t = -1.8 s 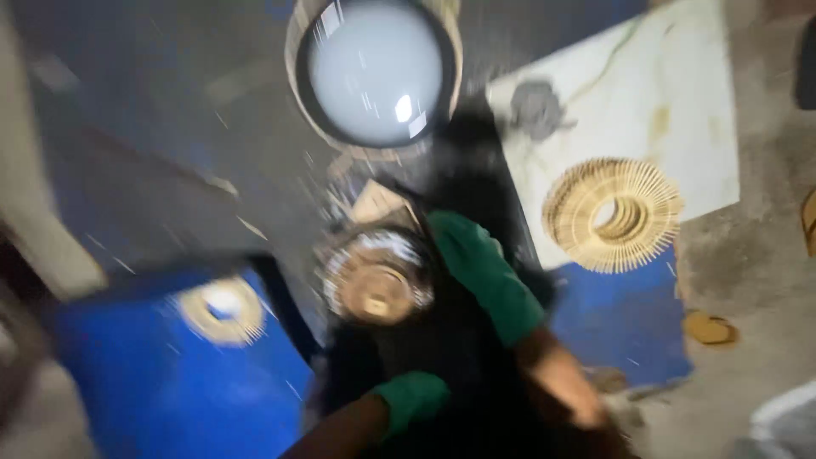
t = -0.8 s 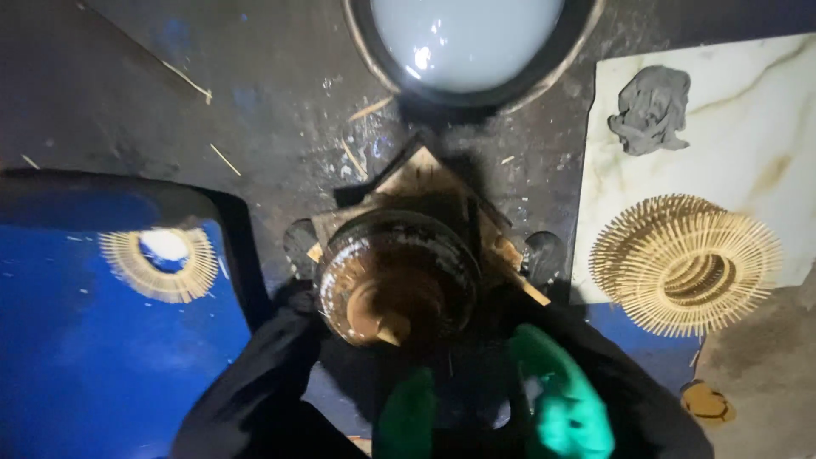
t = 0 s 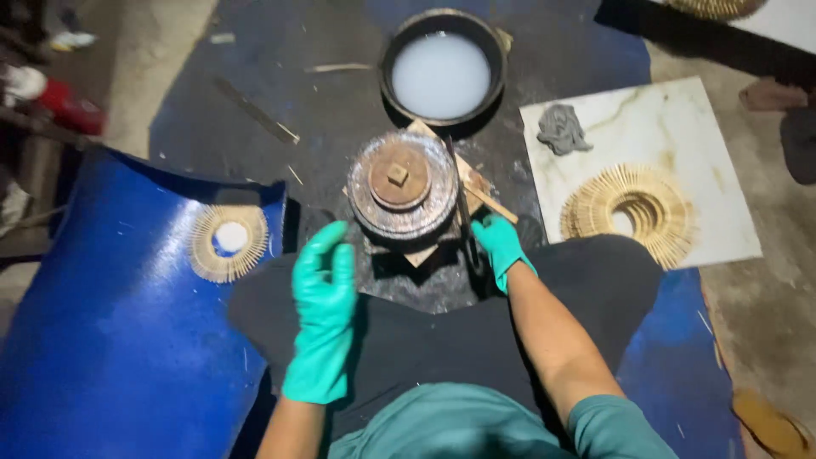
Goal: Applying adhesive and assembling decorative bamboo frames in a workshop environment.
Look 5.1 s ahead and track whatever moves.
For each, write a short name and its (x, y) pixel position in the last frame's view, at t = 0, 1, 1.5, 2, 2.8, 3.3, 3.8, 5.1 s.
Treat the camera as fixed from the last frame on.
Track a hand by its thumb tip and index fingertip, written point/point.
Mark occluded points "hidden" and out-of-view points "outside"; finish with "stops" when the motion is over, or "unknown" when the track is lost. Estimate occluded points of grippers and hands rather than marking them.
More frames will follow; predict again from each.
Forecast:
spoked bamboo ring frame: (228, 241) (228, 241) (252, 233) (256, 253) hidden hidden (408, 192) (417, 213)
long dark metal bar: (460, 204) (536, 157) (557, 166) (579, 174) (493, 192) (467, 202) (501, 227) (509, 203)
left hand: (353, 249)/(346, 228) (276, 242)/(255, 240) (294, 245)/(265, 234) (295, 263)/(277, 254) (427, 152)/(432, 135) (472, 146)/(487, 144) (364, 177)/(407, 180) (374, 224)/(369, 211)
right hand: (475, 218)/(483, 220) (521, 190)/(511, 194) unknown

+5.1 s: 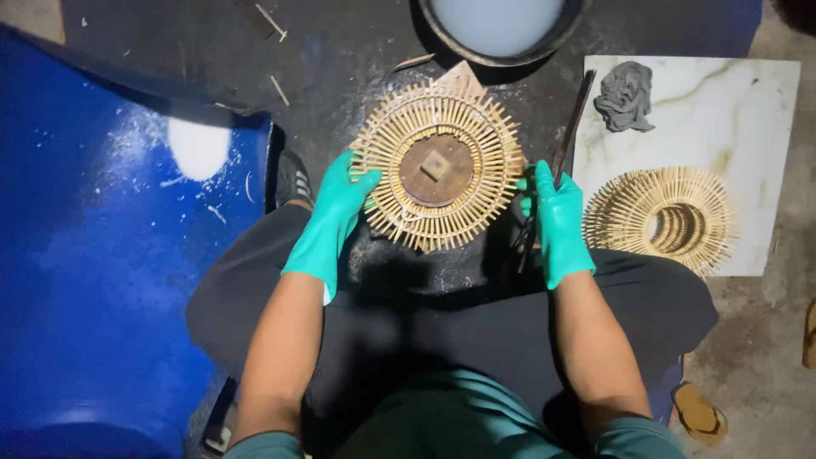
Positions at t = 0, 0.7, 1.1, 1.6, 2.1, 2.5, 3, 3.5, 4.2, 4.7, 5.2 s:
spoked bamboo ring frame: (436, 166) (433, 173) (418, 183) (414, 169) (411, 141) (423, 161) (429, 167) (432, 168) (428, 154) (456, 126) (354, 65)
long dark metal bar: (556, 172) (496, 125) stops
left hand: (378, 173)/(371, 151) (371, 171)/(350, 142) (416, 148)/(403, 142) (416, 132)/(412, 127) (401, 96)/(401, 100) (388, 123)/(386, 112) (405, 154)/(400, 119) (404, 154)/(412, 126) (363, 160)/(343, 129) (421, 230)/(422, 153) (316, 169)/(285, 139)
right hand: (538, 167)/(529, 172) (524, 176)/(531, 163) (436, 142)/(453, 141) (434, 138)/(446, 142) (424, 136)/(435, 137) (451, 113)/(461, 112) (442, 128)/(467, 135) (437, 131)/(452, 140) (483, 159)/(491, 157) (522, 92)/(511, 90) (498, 184)/(508, 169)

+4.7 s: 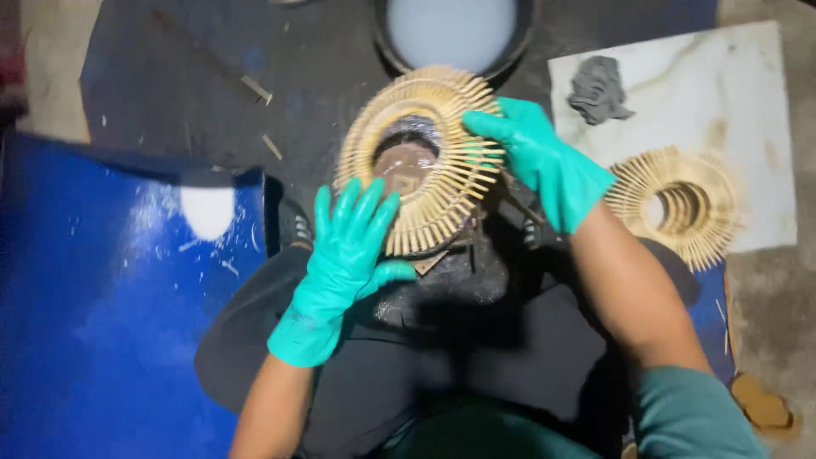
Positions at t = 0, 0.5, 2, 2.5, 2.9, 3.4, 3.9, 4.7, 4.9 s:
spoked bamboo ring frame: (418, 159) (315, 125) (376, 137) (431, 159) (385, 122) (391, 125) (396, 162) (406, 173) (391, 141)
long dark metal bar: (476, 229) (476, 229) (499, 340) (486, 342) (496, 335) (500, 340) (497, 342) (495, 355) (495, 336)
left hand: (403, 259)/(386, 190) (298, 217)/(268, 196) (305, 208)/(287, 188) (341, 238)/(312, 198) (319, 208)/(298, 186) (316, 207)/(295, 181) (323, 226)/(299, 200) (327, 230)/(300, 197) (317, 217)/(289, 191)
right hand: (473, 120)/(467, 119) (491, 203)/(500, 187) (485, 346)/(468, 287) (471, 341)/(443, 291) (484, 344)/(459, 286) (482, 343)/(456, 291) (484, 340)/(459, 287) (482, 354)/(453, 296) (481, 345)/(459, 287)

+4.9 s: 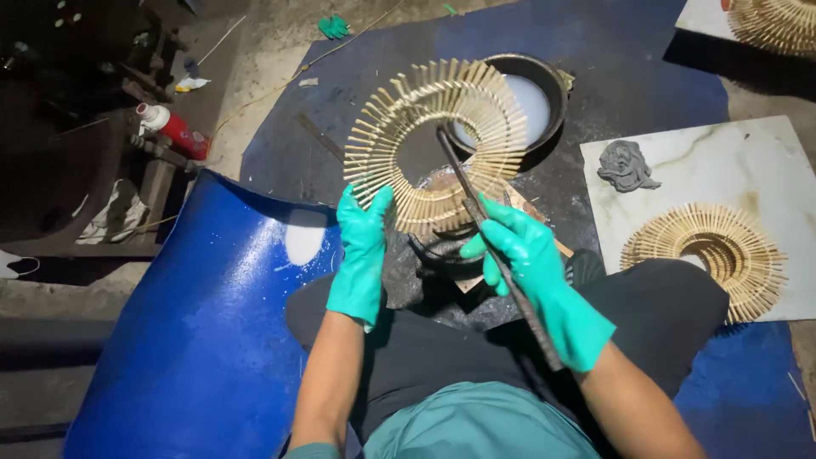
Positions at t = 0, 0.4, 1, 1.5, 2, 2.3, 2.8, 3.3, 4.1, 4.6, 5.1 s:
long dark metal bar: (500, 247) (514, 276) (500, 257) (505, 268) (504, 261) (497, 271) (507, 273) (500, 275) (516, 284) (502, 260) (500, 259)
right hand: (483, 231)/(472, 209) (485, 240)/(469, 221) (486, 232)/(470, 213) (485, 240)/(471, 221) (488, 235)/(472, 216) (482, 243)/(465, 227) (486, 246)/(469, 229) (483, 248)/(466, 232) (485, 242)/(469, 225) (488, 237)/(468, 217) (481, 247)/(464, 231)

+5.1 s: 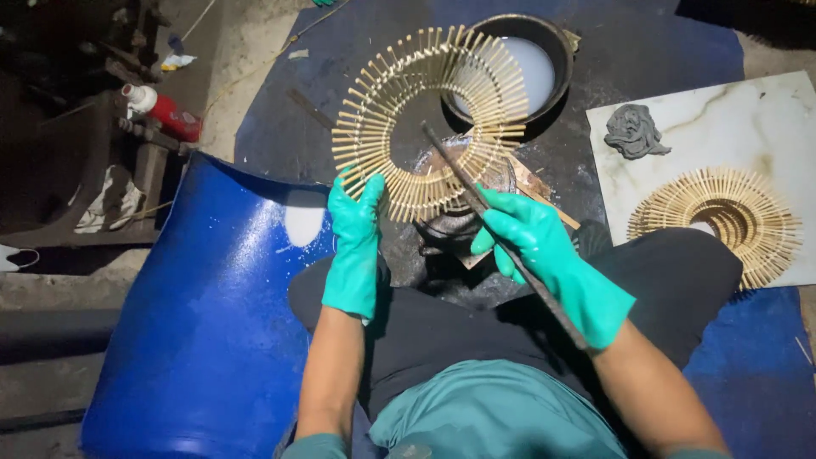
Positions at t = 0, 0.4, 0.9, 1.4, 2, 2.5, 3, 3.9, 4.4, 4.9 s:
spoked bamboo ring frame: (430, 124) (435, 124) (428, 132) (429, 143) (429, 138) (433, 145) (425, 130) (422, 145) (439, 209) (434, 214)
long dark metal bar: (505, 237) (502, 242) (516, 263) (502, 251) (520, 271) (510, 264) (505, 249) (561, 287) (540, 233) (534, 218)
left hand: (380, 179)/(367, 166) (397, 189)/(377, 164) (382, 185)/(370, 172) (388, 190)/(374, 177) (384, 189)/(370, 175) (381, 190)/(369, 175) (384, 193)/(369, 177) (376, 198)/(361, 181) (420, 276)/(424, 244) (399, 242)/(394, 234)
right hand: (485, 225)/(467, 209) (486, 222)/(467, 203) (482, 228)/(464, 206) (486, 223)/(467, 204) (487, 228)/(470, 210) (484, 237)/(467, 220) (484, 223)/(468, 205) (507, 236)/(490, 215) (495, 204)/(497, 211) (477, 194)/(482, 195)

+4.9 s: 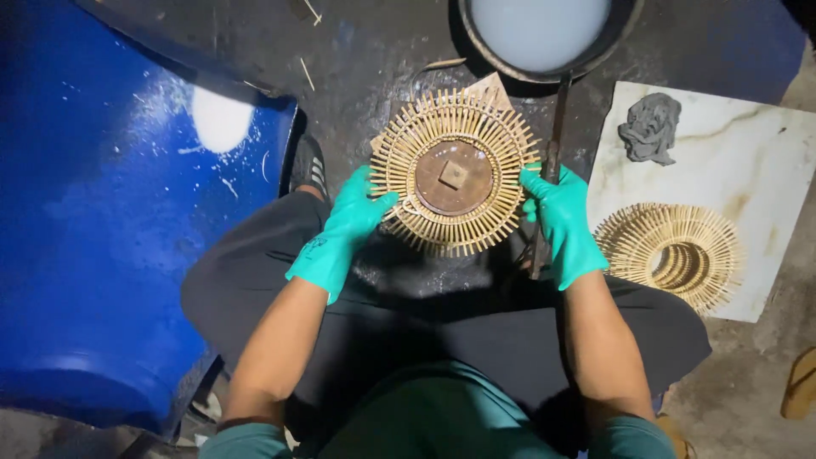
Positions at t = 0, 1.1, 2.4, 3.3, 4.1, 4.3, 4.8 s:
spoked bamboo ring frame: (455, 172) (462, 165) (453, 153) (447, 163) (458, 168) (458, 163) (448, 174)
long dark metal bar: (551, 176) (554, 172) (497, 193) stops
left hand: (396, 194)/(388, 173) (406, 164)/(398, 144) (471, 237)/(471, 178) (361, 177)/(357, 152) (470, 214)/(476, 138) (461, 218)/(477, 133) (428, 206)/(474, 153)
right hand: (525, 172)/(528, 171) (547, 173)/(555, 176) (567, 115)/(578, 113) (533, 165)/(531, 171) (527, 160)/(537, 172) (528, 165)/(542, 175) (529, 184)/(550, 190)

